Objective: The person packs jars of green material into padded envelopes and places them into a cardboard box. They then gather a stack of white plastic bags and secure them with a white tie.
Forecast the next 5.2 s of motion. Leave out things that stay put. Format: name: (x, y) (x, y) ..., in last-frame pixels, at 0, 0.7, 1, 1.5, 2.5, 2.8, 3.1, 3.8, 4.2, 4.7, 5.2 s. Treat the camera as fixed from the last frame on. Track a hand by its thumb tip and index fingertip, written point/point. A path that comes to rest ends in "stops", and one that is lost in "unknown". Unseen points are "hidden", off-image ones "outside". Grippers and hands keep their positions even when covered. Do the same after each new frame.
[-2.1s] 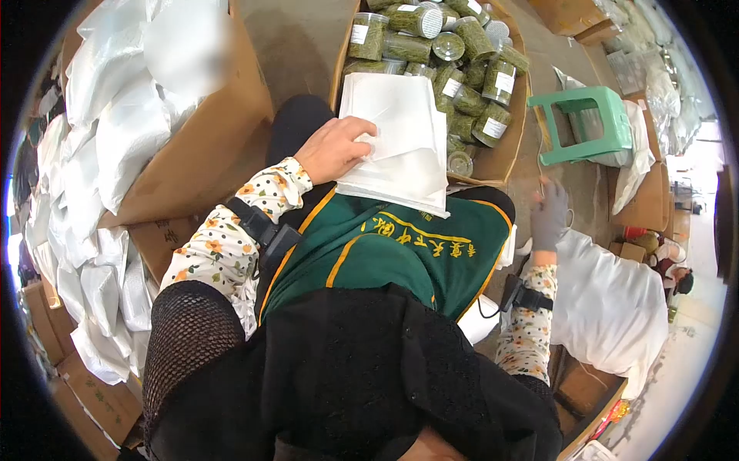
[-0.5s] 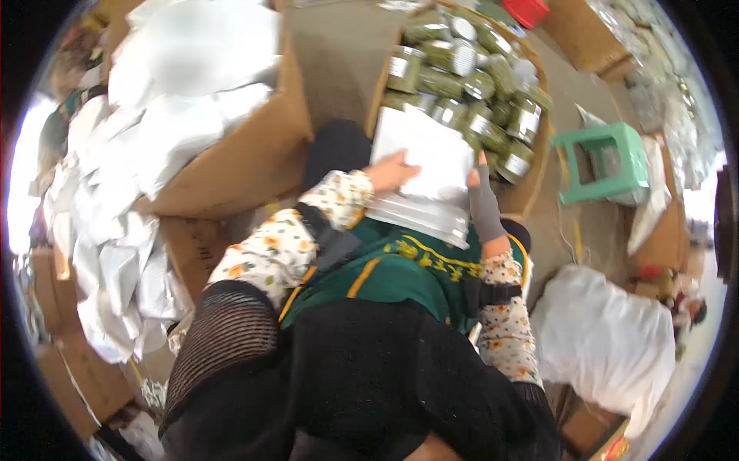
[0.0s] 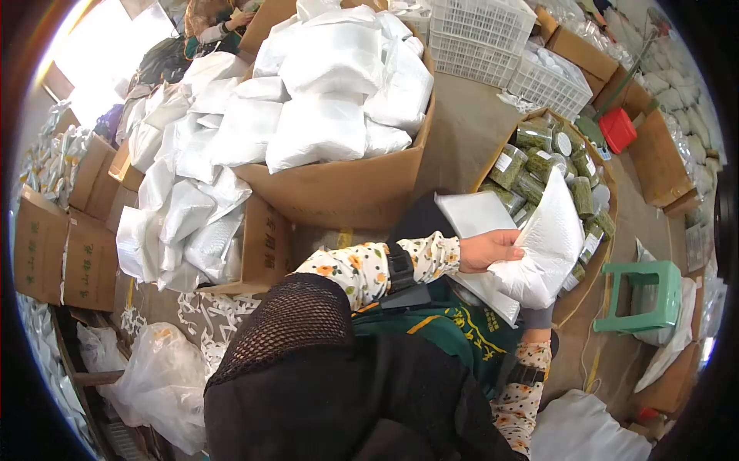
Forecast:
white padded envelope: (545, 242) (216, 74) (248, 104) hidden hidden (217, 96) stops
white padded envelope: (476, 217) (476, 217) (479, 208) (488, 206) (502, 242) (510, 238) (506, 243) (520, 238) (513, 236) (525, 244) (517, 246)
clear jar of green material: hidden hidden hidden hidden hidden hidden (582, 250) (515, 277) (520, 275) hidden hidden
left hand: (522, 254)/(539, 245) (183, 103)/(188, 90) (239, 87)/(231, 78) (248, 85)/(253, 71) (488, 268)/(494, 261) (485, 263)/(491, 259) (485, 260)/(490, 253) (505, 247)/(516, 229) (507, 272)/(516, 245) (508, 275)/(523, 250) (483, 269)/(506, 237)
right hand: (560, 265)/(541, 245) (504, 273)/(513, 259) (493, 258)/(507, 237) (455, 243)/(464, 227) (526, 257)/(529, 254) (525, 266)/(523, 261) (581, 267)/(585, 258) (527, 296)/(529, 285) (511, 281)/(539, 264) (509, 258)/(518, 246) (485, 268)/(490, 256)

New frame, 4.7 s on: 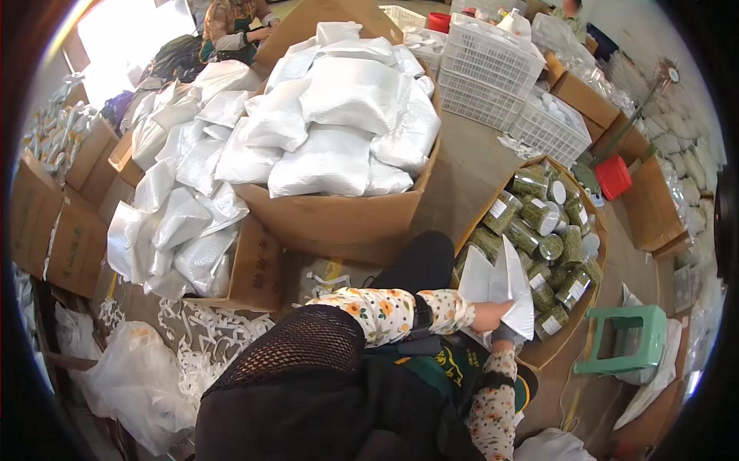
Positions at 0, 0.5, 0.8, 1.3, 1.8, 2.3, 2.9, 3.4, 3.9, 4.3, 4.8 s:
white padded envelope: (512, 290) (503, 294) (504, 296) (503, 302) (500, 303) (494, 297) (516, 259) (290, 51) hidden hidden hidden
white padded envelope: (475, 277) (475, 277) (475, 277) (475, 277) (475, 277) (475, 277) (475, 277) (475, 277) (475, 277) (475, 277) (490, 310)
clear jar of green material: hidden hidden hidden (517, 342) (517, 342) (517, 342) (517, 342) (517, 342) (517, 342) (512, 340) (539, 329)
left hand: (492, 319)/(508, 295) (469, 313)/(493, 284) (463, 309)/(495, 301) (465, 289)/(475, 291) (467, 297)/(474, 297) (477, 287)/(470, 271) (503, 241)/(512, 235) (302, 46)/(298, 46) (286, 64)/(291, 52) (303, 44)/(300, 29) (465, 315)/(483, 310)
right hand: (494, 302)/(504, 291) (470, 312)/(476, 301) (472, 316)/(476, 310) (559, 372)/(560, 371) (496, 349)/(501, 341) (503, 331)/(496, 334) (519, 306)/(518, 294) (544, 328)/(533, 332) (546, 335)/(539, 338) (513, 340)/(527, 337) (532, 338)/(551, 336)

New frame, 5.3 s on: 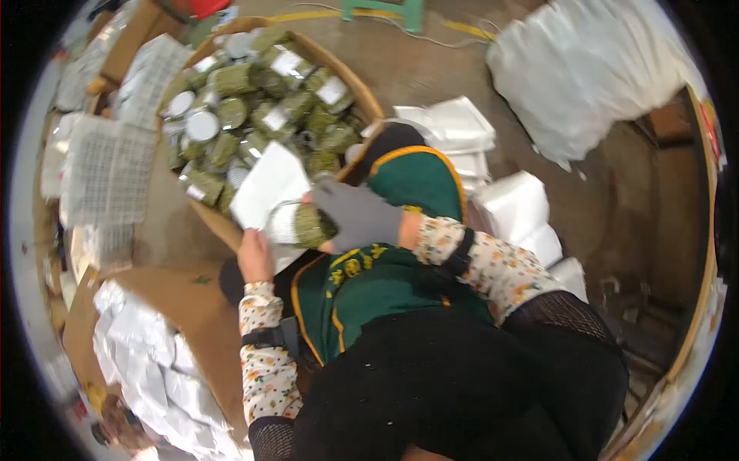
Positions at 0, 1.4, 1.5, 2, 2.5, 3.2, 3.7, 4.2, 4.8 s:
white padded envelope: (271, 194) (241, 221) (246, 228) (243, 244) (247, 260) (263, 248) (270, 260) (96, 402) hidden
clear jar of green material: (300, 224) (273, 227) (272, 227) hidden hidden hidden hidden hidden hidden
left hand: (266, 234)/(263, 231) (262, 270)/(236, 259) (264, 278)/(225, 265) (270, 280)/(259, 266) (260, 288)/(256, 286) (258, 271)/(259, 272) (264, 264)/(275, 258) (125, 378)/(111, 376) (275, 257)/(284, 251)
right hand: (328, 248)/(309, 198) (266, 254)/(259, 238) (265, 276)/(253, 267) (265, 300)/(263, 289) (372, 154)/(347, 140) (318, 221)/(314, 223) (300, 227)/(296, 232) (271, 210)/(282, 221) (470, 125)/(471, 130)

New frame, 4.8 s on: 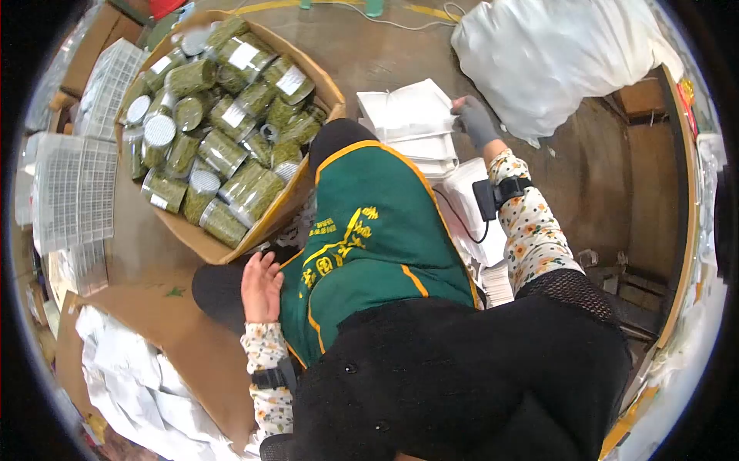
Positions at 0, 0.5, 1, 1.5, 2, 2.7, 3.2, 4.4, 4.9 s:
tied bundle of white envelopes: (423, 154) (395, 148) (399, 152) (399, 97) (399, 91) (402, 87) (411, 90) outside (194, 339)
tied bundle of white envelopes: (406, 111) (406, 111) (406, 111) (423, 53) (418, 53) (436, 68) (436, 68) hidden hidden
left hand: (249, 262)/(259, 255) (239, 212)/(261, 217) (244, 214)/(266, 221) (246, 219)/(266, 223) (249, 221)/(265, 225) (257, 198)/(252, 191) (418, 119)/(410, 83) (372, 2)/outside (172, 271)/(171, 271)
right hand: (450, 102)/(450, 107) (400, 139)/(397, 139) (421, 174)/(418, 161) (429, 108)/(427, 92) (421, 101)/(428, 85) (423, 75)/(421, 73) (433, 80)/(430, 78) (537, 21)/outside (154, 242)/(136, 246)

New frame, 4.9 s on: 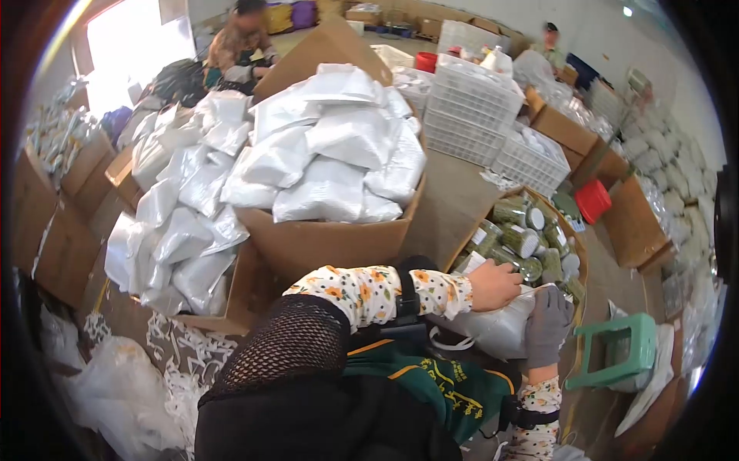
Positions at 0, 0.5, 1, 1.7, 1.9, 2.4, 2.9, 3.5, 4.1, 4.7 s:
tied bundle of white envelopes: (499, 317) (503, 317) (516, 330) (521, 340) (523, 348) (524, 346) (518, 336) (518, 337) (522, 331) (532, 335)
left hand: (512, 300)/(507, 295) (517, 298)/(514, 295) (519, 333)/(517, 322) (518, 323)/(521, 322) (517, 325)/(528, 327) (525, 312)/(528, 314) (525, 302)/(527, 302) (520, 312)/(516, 309) (519, 312)/(525, 311) (524, 330)/(528, 330)
right hand: (540, 306)/(542, 295) (539, 319)/(537, 314) (520, 348)/(513, 343) (538, 324)/(527, 332) (542, 326)/(531, 334) (544, 326)/(531, 332) (527, 322)/(527, 321) (530, 321)/(536, 323) (535, 315)/(539, 318) (554, 318)/(557, 319)

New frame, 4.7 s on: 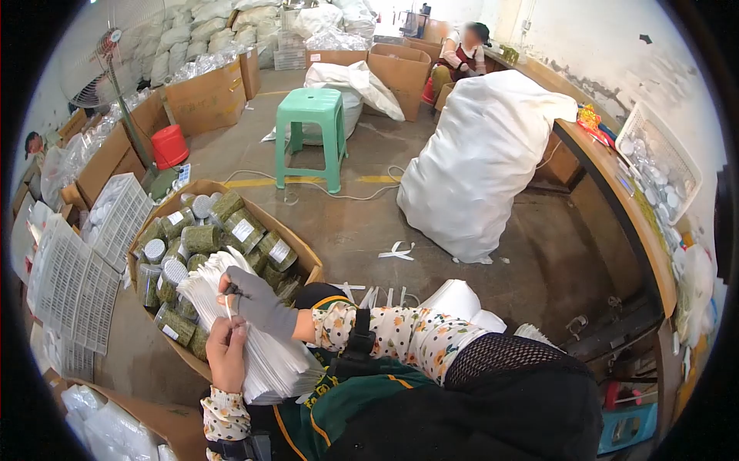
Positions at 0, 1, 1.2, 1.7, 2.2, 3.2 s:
tied bundle of white envelopes: (246, 325) (249, 328) (252, 329) (249, 329) (243, 330) (239, 340)
left hand: (242, 333)/(241, 327) (248, 345)/(247, 337) (252, 342)/(252, 335) (236, 336)/(242, 342) (234, 333)/(235, 342) (253, 334)/(258, 333)
right hand: (224, 299)/(225, 294) (255, 342)/(257, 338) (234, 338)/(235, 340) (244, 302)/(240, 313) (261, 322)/(267, 327) (247, 300)/(251, 307)

